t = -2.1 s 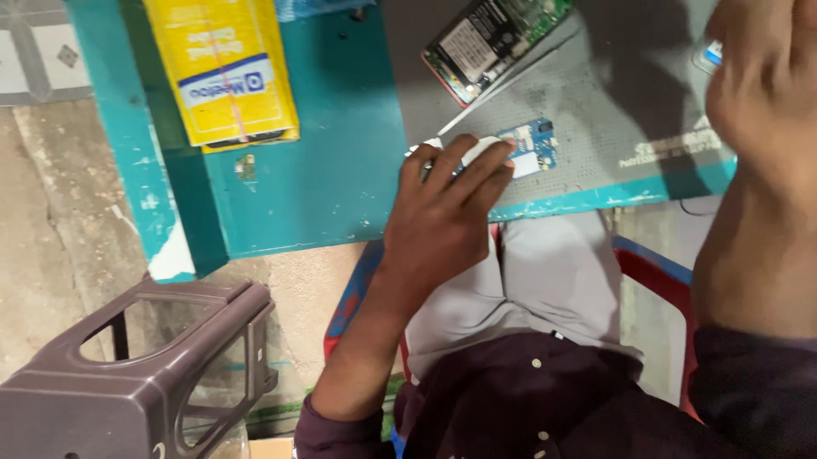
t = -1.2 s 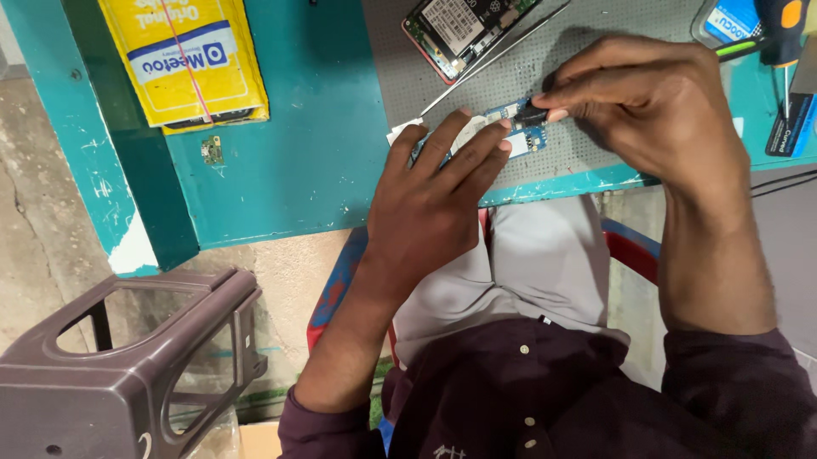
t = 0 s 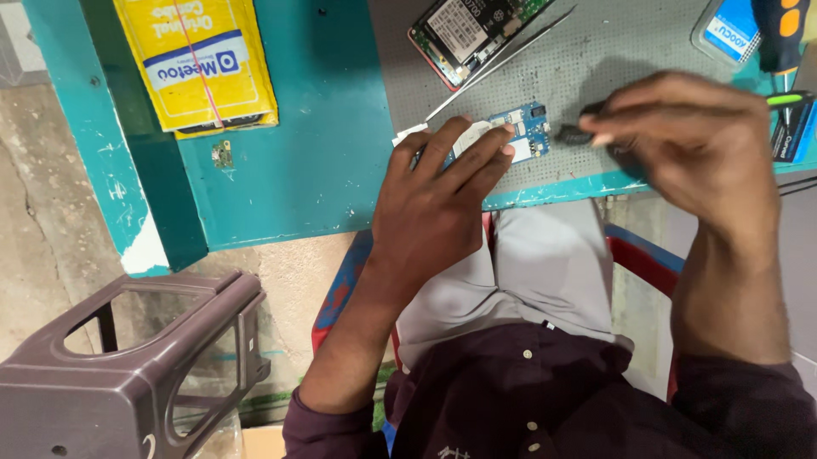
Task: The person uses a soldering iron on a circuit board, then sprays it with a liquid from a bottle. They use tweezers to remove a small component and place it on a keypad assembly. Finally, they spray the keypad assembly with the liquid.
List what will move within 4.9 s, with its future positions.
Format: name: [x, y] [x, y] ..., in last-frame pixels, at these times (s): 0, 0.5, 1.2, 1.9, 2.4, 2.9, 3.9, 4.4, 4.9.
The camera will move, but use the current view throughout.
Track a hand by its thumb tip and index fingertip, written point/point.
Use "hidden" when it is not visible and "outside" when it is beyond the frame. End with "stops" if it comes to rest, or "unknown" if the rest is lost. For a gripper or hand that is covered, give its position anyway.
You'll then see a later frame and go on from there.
green and black toothbrush: [683, 115] [678, 116] [655, 115] [662, 115] [661, 120] [668, 134] [652, 81] [678, 78] [686, 71]
right hand: [613, 114]/[594, 119] [612, 108]/[584, 113] [591, 120]/[571, 125] [590, 124]/[574, 131] [590, 135]/[572, 138] [593, 144]/[577, 144] [578, 120]/[574, 119] [591, 116]/[588, 114] [613, 99]/[592, 97]

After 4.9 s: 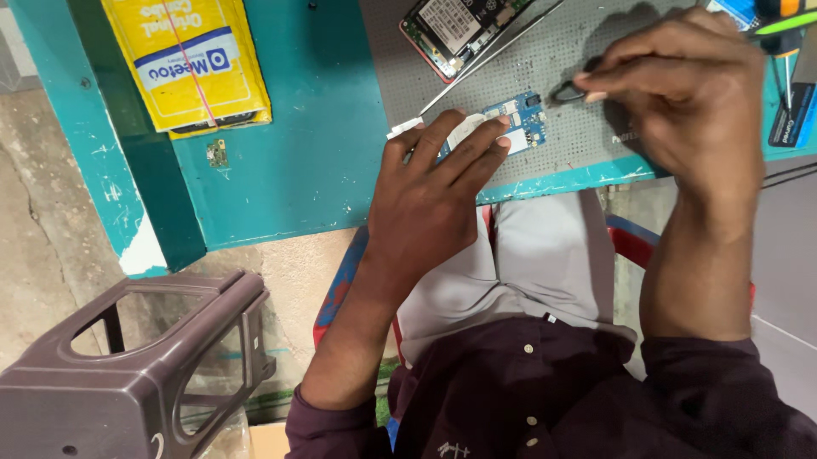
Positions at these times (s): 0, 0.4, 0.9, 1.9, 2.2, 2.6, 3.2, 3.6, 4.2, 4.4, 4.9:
blue circuit board: [497, 128] [497, 126] [493, 130] [481, 131] [479, 131] [466, 131] [433, 132] [428, 134] [438, 149] [439, 150] [434, 144]
green and black toothbrush: [683, 56] [676, 67] [684, 62] [668, 62] [675, 54] [648, 56] [654, 67] [672, 103] [654, 121] stops
metal tweezers: [493, 56] [493, 56] [493, 56] [493, 56] [493, 56] [493, 56] [513, 59] [524, 88] [667, 172] [586, 184] [516, 185]
left hand: [467, 172]/[499, 142] [469, 169]/[501, 140] [477, 171]/[501, 123] [478, 160]/[484, 118] [477, 158]/[484, 114] [467, 155]/[467, 106] [435, 140]/[419, 100] [427, 137]/[415, 109] [436, 140]/[421, 118] [437, 141]/[419, 107] [439, 140]/[414, 108]
right hand: [609, 87]/[588, 85] [603, 87]/[588, 97] [607, 89]/[596, 68] [592, 88]/[586, 57] [595, 83]/[592, 50] [557, 70]/[550, 44] [549, 88]/[543, 69] [537, 111]/[538, 83] [622, 157]/[630, 134] [504, 166]/[539, 149] [467, 141]/[483, 141]

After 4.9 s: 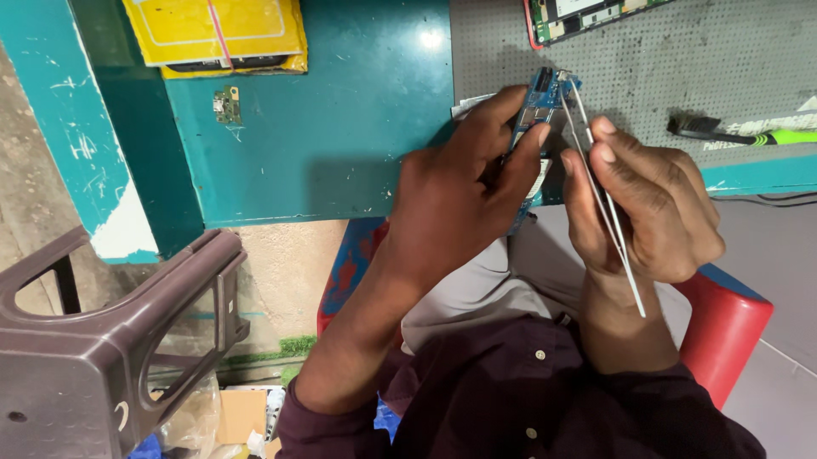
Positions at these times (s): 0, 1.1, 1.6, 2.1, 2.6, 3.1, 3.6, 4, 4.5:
metal tweezers: [603, 198] [575, 197] [580, 195] [585, 195] [587, 199] [584, 200] [581, 198] [579, 198] [661, 194]
left hand: [542, 137]/[521, 92] [534, 138]/[517, 91] [537, 138]/[517, 91] [542, 142]/[523, 101] [544, 146]/[523, 103] [544, 151]/[518, 108] [540, 147]/[521, 102] [535, 145]/[520, 100] [545, 158]/[528, 124]
right hand: [574, 143]/[602, 146] [549, 150]/[562, 155] [552, 146]/[576, 154] [555, 142]/[583, 156] [559, 140]/[588, 160] [555, 135]/[582, 162] [550, 139]/[574, 157] [550, 136]/[572, 157] [611, 178]/[673, 156]

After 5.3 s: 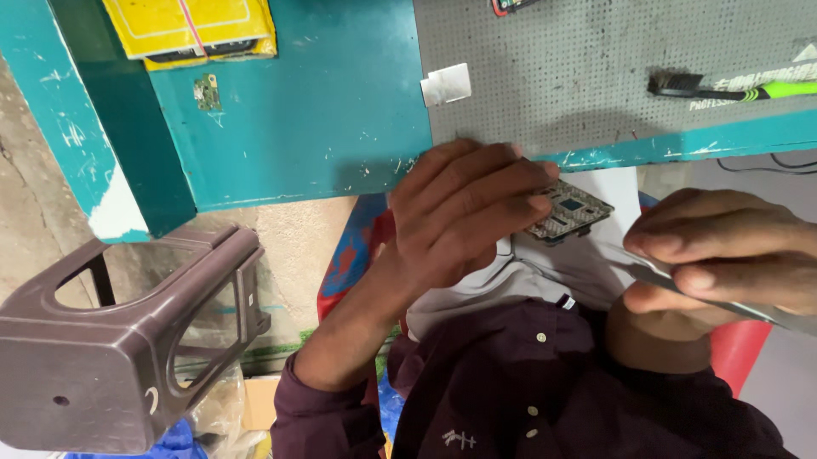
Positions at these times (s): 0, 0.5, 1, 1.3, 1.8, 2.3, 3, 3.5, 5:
blue circuit board: [551, 204] [563, 213] [604, 129] [608, 128] [611, 131] [605, 136] [602, 144] [600, 149] [595, 143]
metal tweezers: [728, 300] [719, 281] [763, 207] [763, 205] [763, 219] [773, 220] [774, 222] [774, 239] [750, 239]
left hand: [530, 201]/[544, 192] [542, 211]/[553, 195] [593, 118]/[607, 111] [592, 110]/[616, 111] [589, 108]/[615, 117] [583, 112]/[610, 122] [563, 113]/[603, 124] [575, 111]/[600, 125] [554, 116]/[602, 123]
right hand: [637, 291]/[674, 267] [655, 280]/[684, 250] [687, 212]/[747, 169] [676, 202]/[742, 164] [664, 213]/[737, 180] [678, 218]/[736, 176] [678, 209]/[736, 180] [678, 233]/[728, 202] [660, 220]/[703, 196]

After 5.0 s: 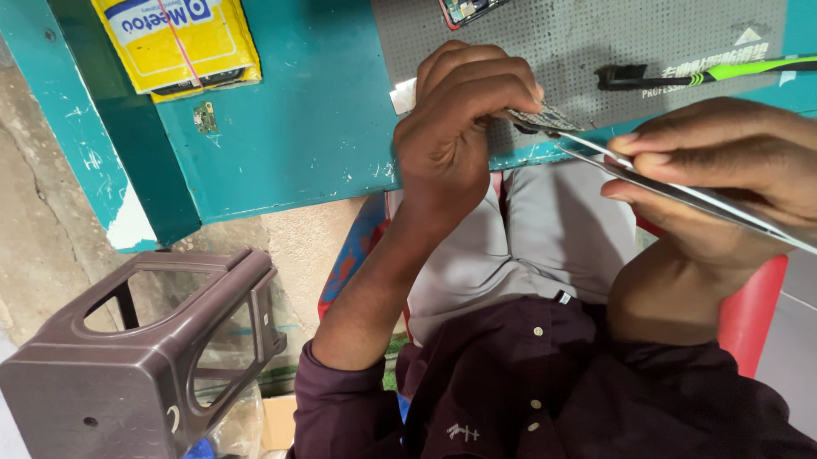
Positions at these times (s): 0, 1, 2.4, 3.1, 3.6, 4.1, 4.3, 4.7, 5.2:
blue circuit board: [531, 117] [544, 113] [553, 117] [550, 117] [542, 115] [539, 113] [540, 111] [539, 108] [547, 113]
metal tweezers: [689, 194] [696, 191] [718, 152] [705, 186] [701, 155] [679, 184] [672, 195] [697, 199] [697, 189]
left hand: [495, 99]/[529, 97] [518, 91]/[536, 95] [527, 95]/[544, 100] [527, 93]/[543, 98] [520, 88]/[538, 96] [515, 85]/[530, 89] [517, 87]/[533, 86] [506, 83]/[532, 85] [524, 88]/[538, 93]
right hand: [610, 187]/[643, 159] [618, 191]/[672, 159] [658, 185]/[703, 119] [628, 194]/[674, 153] [620, 178]/[649, 132] [594, 169]/[637, 158] [589, 171]/[630, 157] [601, 187]/[658, 164] [605, 180]/[663, 153]

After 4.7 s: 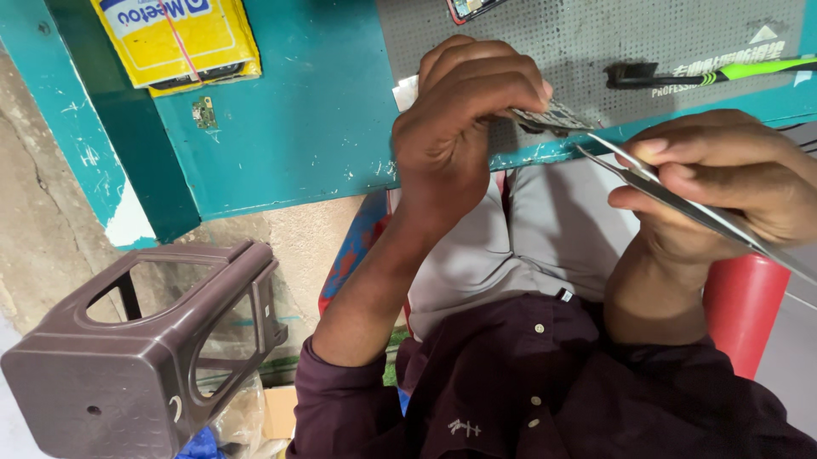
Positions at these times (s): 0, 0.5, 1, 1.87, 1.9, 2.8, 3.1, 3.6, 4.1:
blue circuit board: [543, 117] [551, 122] [552, 122] [531, 99] [531, 99] [537, 105] [539, 108] [565, 123] [560, 118]
metal tweezers: [700, 210] [700, 201] [700, 199] [626, 225] [626, 224] [609, 225] [599, 217] [598, 226] [611, 240]
left hand: [510, 90]/[536, 94] [528, 96]/[542, 102] [527, 94]/[545, 100] [481, 94]/[520, 85] [480, 95]/[521, 86] [499, 96]/[528, 89] [505, 96]/[531, 93] [543, 104]/[559, 103] [531, 101]/[550, 99]
right hand: [603, 195]/[662, 174] [607, 187]/[668, 163] [614, 186]/[679, 161] [565, 189]/[600, 184] [564, 189]/[600, 185] [578, 174]/[591, 190] [572, 160]/[584, 180] [568, 172]/[581, 190] [562, 196]/[588, 196]

